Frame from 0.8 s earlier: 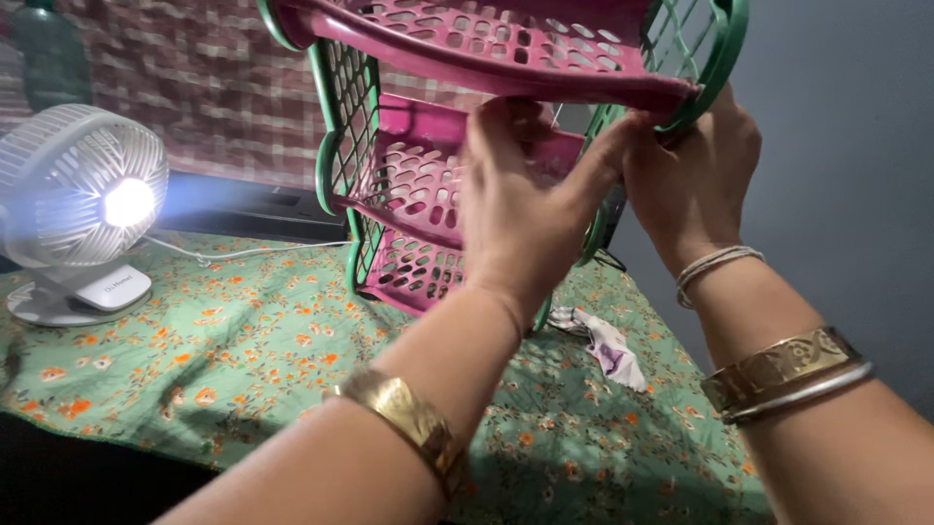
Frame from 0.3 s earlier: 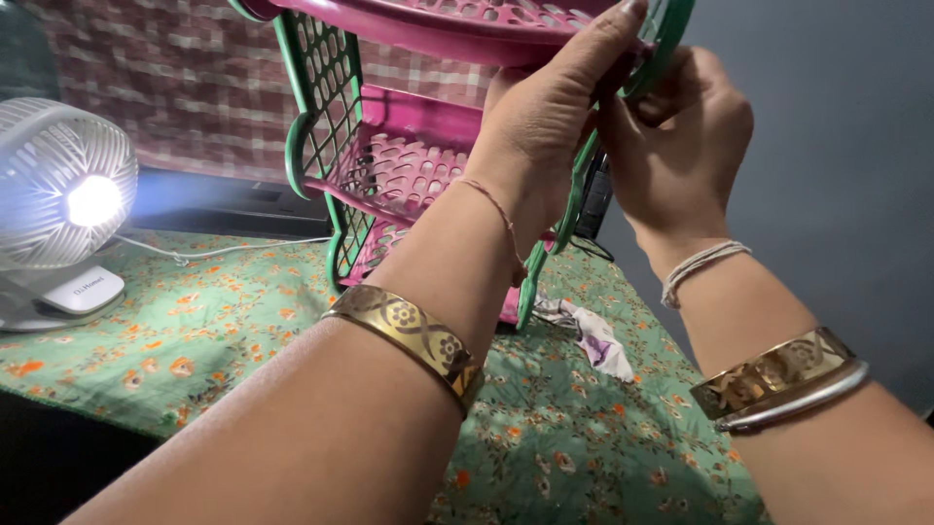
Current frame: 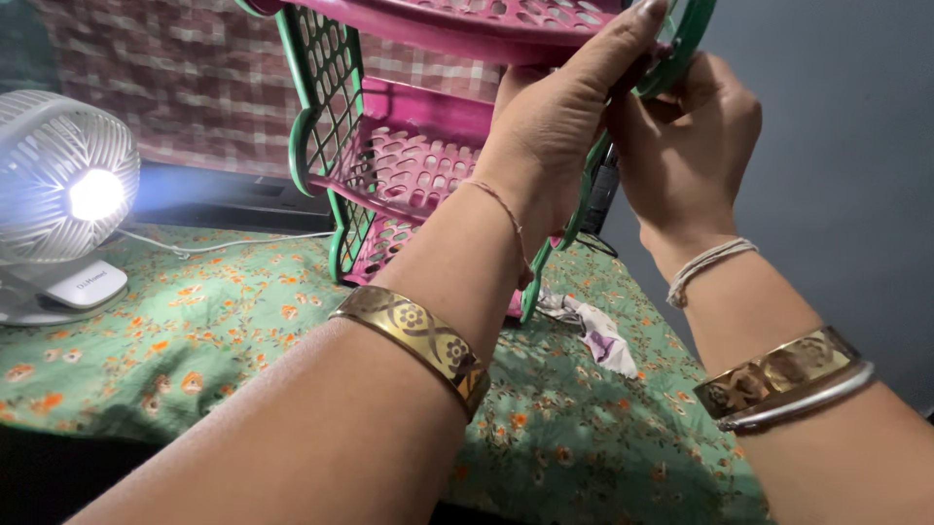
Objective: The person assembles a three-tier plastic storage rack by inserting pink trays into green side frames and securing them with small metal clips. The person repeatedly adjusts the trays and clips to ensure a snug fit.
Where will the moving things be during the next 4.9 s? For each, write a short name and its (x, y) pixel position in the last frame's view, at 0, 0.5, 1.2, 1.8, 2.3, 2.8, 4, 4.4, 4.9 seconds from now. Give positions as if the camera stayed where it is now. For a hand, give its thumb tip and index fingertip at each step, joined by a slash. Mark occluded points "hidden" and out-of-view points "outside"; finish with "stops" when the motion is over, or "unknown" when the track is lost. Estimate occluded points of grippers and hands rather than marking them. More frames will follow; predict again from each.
pink and green three-tier plastic rack: (455, 149) (452, 150) (454, 147) (456, 164) (457, 153) (475, 87) (455, 137) (457, 156) (455, 173)
left hand: (645, 18)/(653, 23) (655, 33)/(663, 41) outside/(671, 14) outside outside/(452, 22) (528, 22)/(518, 25) (595, 171)/(596, 178) (597, 173)/(607, 177) (615, 177)/(630, 189)
right hand: (608, 77)/(627, 78) (625, 58)/(634, 84) (636, 40)/(660, 34) (649, 10)/outside (626, 57)/(692, 15) (634, 98)/(673, 59) (610, 198)/(626, 176) (612, 199)/(628, 167) (604, 204)/(628, 164)

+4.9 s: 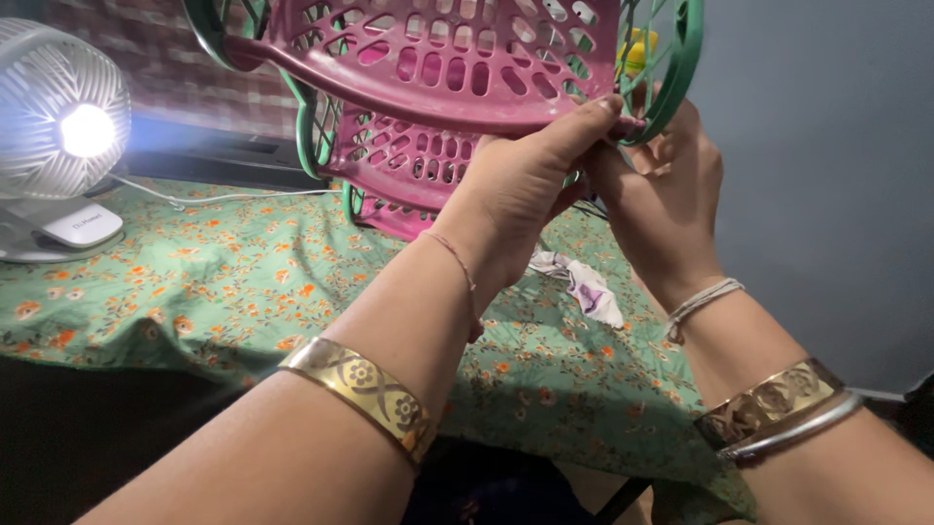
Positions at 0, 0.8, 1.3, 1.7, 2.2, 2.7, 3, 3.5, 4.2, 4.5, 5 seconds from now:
pink and green three-tier plastic rack: (445, 105) (464, 85) (459, 78) (460, 71) (456, 77) (451, 85) (456, 77) (461, 58) (493, 87) (486, 88) (483, 88)
left hand: (601, 109)/(617, 125) (611, 50)/(634, 61) (617, 60)/(635, 78) (620, 52)/(635, 84) (526, 41)/(531, 42) (545, 56)/(543, 52) (562, 34)/(562, 33) outside outside outside outside
right hand: (590, 140)/(616, 100) (602, 66)/(651, 57) (603, 68)/(637, 69) (604, 67)/(637, 63) (593, 75)/(617, 70) (599, 68)/(616, 77) (615, 45)/(626, 55) outside outside outside outside

